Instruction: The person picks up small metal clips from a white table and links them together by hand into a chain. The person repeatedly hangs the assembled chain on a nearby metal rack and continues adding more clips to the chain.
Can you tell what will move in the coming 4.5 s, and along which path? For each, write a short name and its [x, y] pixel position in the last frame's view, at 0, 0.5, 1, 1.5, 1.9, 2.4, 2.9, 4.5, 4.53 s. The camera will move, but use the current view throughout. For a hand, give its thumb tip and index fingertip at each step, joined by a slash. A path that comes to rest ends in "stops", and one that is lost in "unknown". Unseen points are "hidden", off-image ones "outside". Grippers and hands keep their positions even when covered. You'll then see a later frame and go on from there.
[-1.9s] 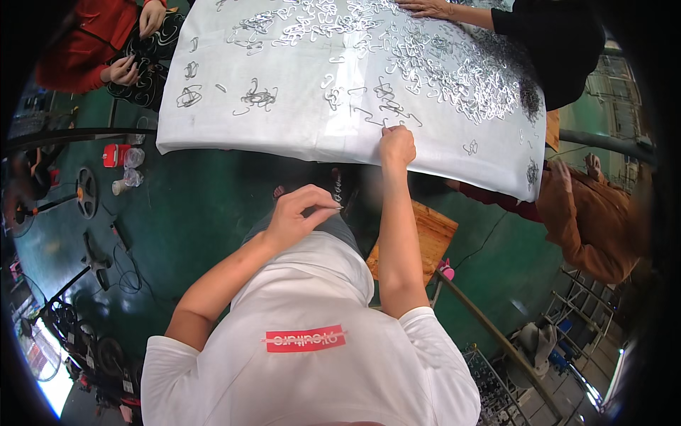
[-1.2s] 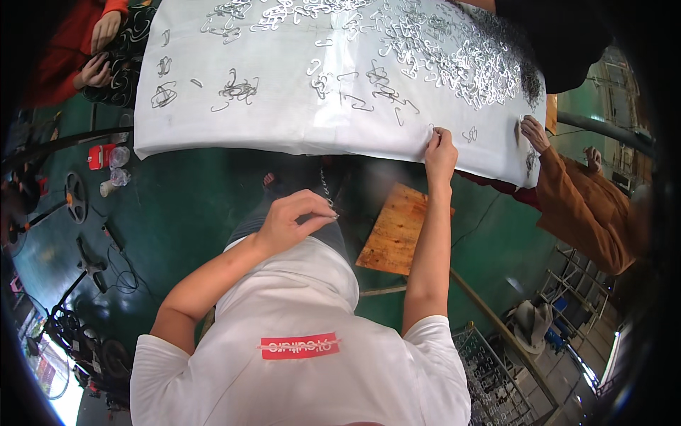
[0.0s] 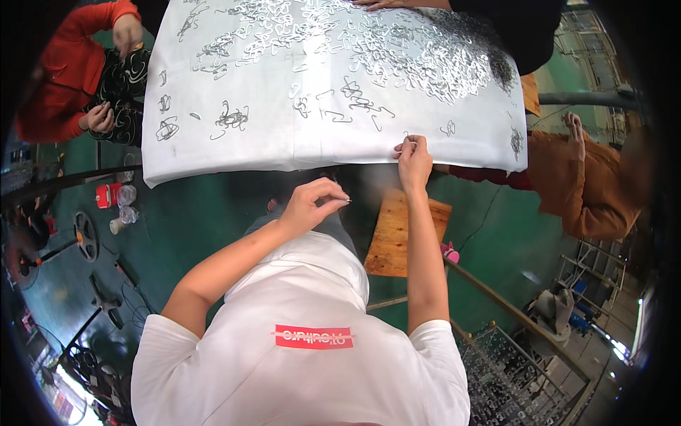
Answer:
long chain of metal clips: [345, 198] [360, 209] [346, 202] [348, 194] [336, 196] [329, 189] [343, 193] [338, 190] [338, 190]
thin wire hook: [405, 136] [366, 207] hidden hidden hidden hidden hidden hidden hidden
flat silver clip: hidden hidden hidden hidden [301, 106] [335, 179] hidden hidden hidden
left hand: [342, 203]/[344, 198] [355, 208]/[360, 201] [344, 201]/[349, 187] [293, 93]/[292, 87] [294, 111]/[297, 108] [329, 179]/[328, 148] [334, 195]/[342, 187] [308, 111]/[310, 102] [307, 103]/[309, 94]
right hand: [405, 141]/[405, 141] [370, 210]/[370, 207] [363, 209]/[367, 208] [354, 202]/[359, 201] [343, 199]/[346, 198] [332, 193]/[335, 191] [382, 147]/[382, 144] [351, 200]/[357, 200] [350, 201]/[357, 200]

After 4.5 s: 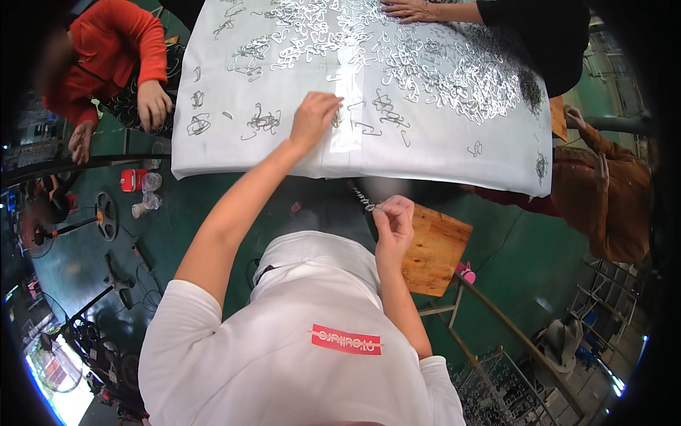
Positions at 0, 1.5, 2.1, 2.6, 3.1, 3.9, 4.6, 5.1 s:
long chain of metal clips: [362, 198] [345, 189] [349, 190] [359, 196] [353, 189] [361, 188] [351, 184] [347, 191]
thin wire hook: [404, 138] [404, 138] [387, 135] [362, 196] hidden hidden hidden hidden
flat silver clip: hidden hidden hidden hidden hidden [317, 96] [352, 171] hidden
left hand: [338, 109]/[341, 101] [339, 195]/[338, 189] [345, 195]/[345, 189] [349, 198]/[351, 192] [335, 164]/[339, 155] [315, 93]/[313, 96] [347, 172]/[347, 165] [343, 198]/[344, 192]
right hand: [373, 210]/[379, 210] [374, 161]/[375, 156] [385, 140]/[387, 139] [368, 192]/[367, 190] [368, 191]/[370, 190] [368, 191]/[370, 188] [355, 186]/[357, 184] [369, 118]/[370, 115]

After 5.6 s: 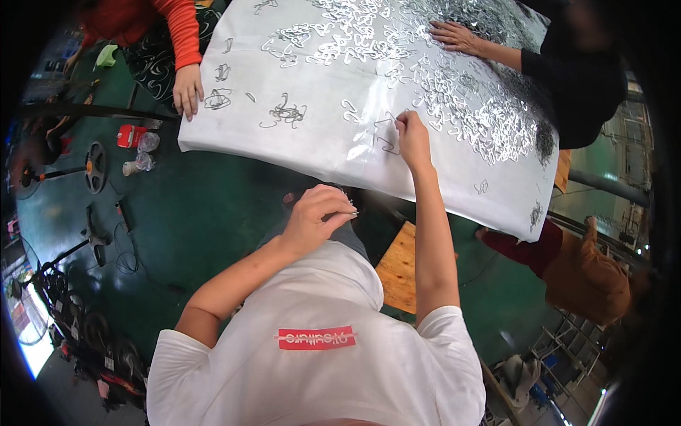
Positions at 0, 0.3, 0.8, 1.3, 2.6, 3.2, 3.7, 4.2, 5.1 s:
long chain of metal clips: [352, 204] [347, 202] [354, 206] [372, 229] [383, 228] [378, 208] [375, 209] [369, 213] [361, 206]
thin wire hook: [398, 120] [435, 165] [431, 169] [435, 172] hidden hidden hidden hidden hidden
flat silver clip: [348, 105] [348, 105] [348, 105] [348, 105] [349, 103] [389, 198] hidden hidden hidden
left hand: [349, 217]/[350, 211] [344, 221]/[347, 216] [347, 228]/[350, 223] [365, 231]/[368, 227] [348, 102]/[350, 98] [380, 194]/[383, 190] [367, 212]/[374, 206] [361, 217]/[368, 210] [357, 221]/[364, 214]
right hand: [398, 124]/[399, 122] [436, 168]/[436, 166] [430, 175]/[433, 170] [431, 177]/[431, 176] [393, 242]/[396, 241] [379, 216]/[383, 213] [392, 168]/[395, 162] [429, 150]/[430, 147] [447, 154]/[448, 153]

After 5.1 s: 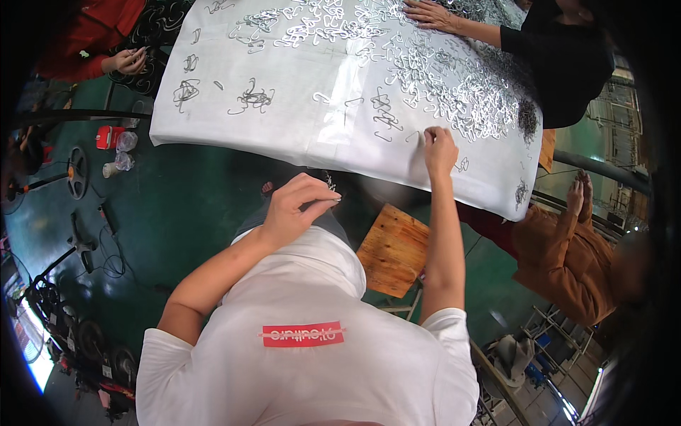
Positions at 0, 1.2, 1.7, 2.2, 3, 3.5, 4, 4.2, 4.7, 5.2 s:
long chain of metal clips: [332, 187] [331, 192] [327, 198] [320, 203] [337, 195] [357, 204] [379, 202] [386, 202] [405, 205] [416, 212]
thin wire hook: [415, 135] [411, 146] [408, 150] [410, 149] [374, 134] hidden hidden hidden hidden hidden
thin wire hook: hidden hidden hidden hidden hidden [385, 119] [423, 179] [417, 231] [440, 235] hidden
left hand: [329, 204]/[335, 195] [328, 209]/[334, 204] [325, 205]/[330, 196] [324, 206]/[328, 196] [342, 208]/[348, 199] [354, 211]/[359, 203] [375, 219]/[384, 214] [387, 222]/[397, 218] [422, 225]/[431, 224] [441, 236]/[450, 234]
right hand: [424, 132]/[426, 132] [409, 152]/[411, 151] [408, 158]/[412, 149] [407, 158]/[411, 147] [382, 139]/[383, 136] [384, 122]/[389, 122] [414, 190]/[415, 187] [424, 225]/[426, 225] [449, 243]/[452, 237] [475, 259]/[472, 248]

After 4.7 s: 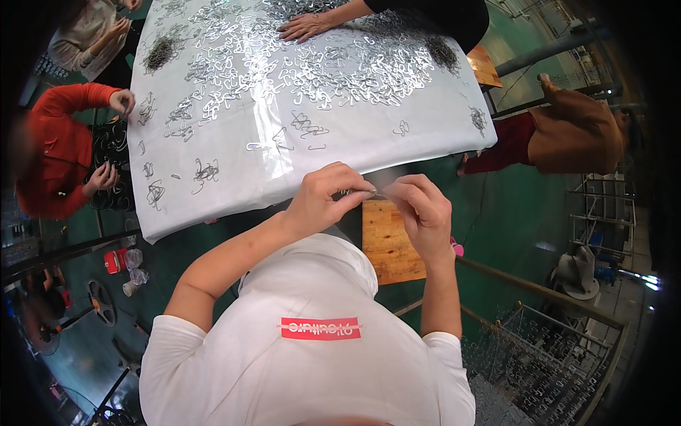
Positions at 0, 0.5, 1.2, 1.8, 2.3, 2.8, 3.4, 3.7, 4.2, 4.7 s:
long chain of metal clips: [377, 193] [389, 193] [402, 186] [353, 277] [311, 413] outside outside outside outside outside
left hand: [363, 195]/[369, 190] [385, 195]/[391, 188] [402, 204]/[403, 195] [362, 354]/[378, 358] [375, 394]/[376, 396] [390, 391]/[389, 391] [385, 388]/[384, 385] [382, 387]/[379, 382] [380, 383]/[379, 382] [376, 381]/[376, 377]
right hand: [397, 196]/[392, 189] [429, 196]/[414, 187] [418, 206]/[429, 198] [381, 393]/[383, 390] outside outside unknown

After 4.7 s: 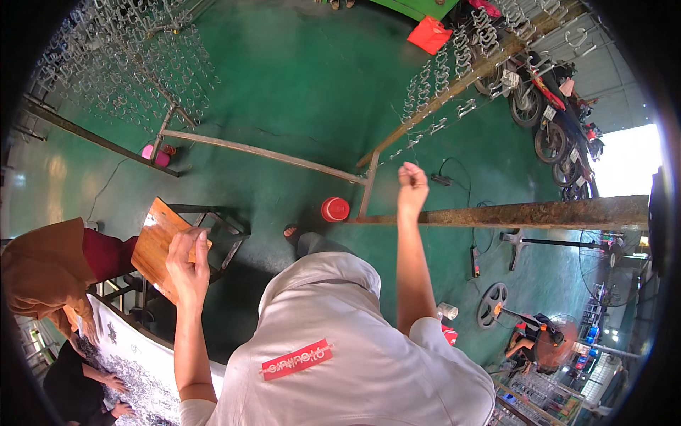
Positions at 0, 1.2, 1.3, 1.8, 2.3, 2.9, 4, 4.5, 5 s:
short chain of metal clips: hidden [383, 188] [377, 194] [266, 264] [183, 354] [174, 373] [200, 372] [219, 383] [222, 386]
left hand: [201, 234]/[203, 231] [211, 279]/[211, 276] [211, 289]/[211, 286] [220, 355]/[218, 353] [215, 382]/[208, 390] [204, 395]/[198, 400] [236, 393]/[235, 396] [230, 396]/[229, 395] [227, 392]/[225, 394]
right hand: [404, 164]/[408, 160] [396, 178]/[398, 174] [392, 183]/[395, 180] [274, 237]/[274, 238] [161, 342]/[161, 343] [166, 361]/[164, 367] [192, 367]/[191, 370] [220, 381]/[218, 381] [223, 378]/[219, 381]

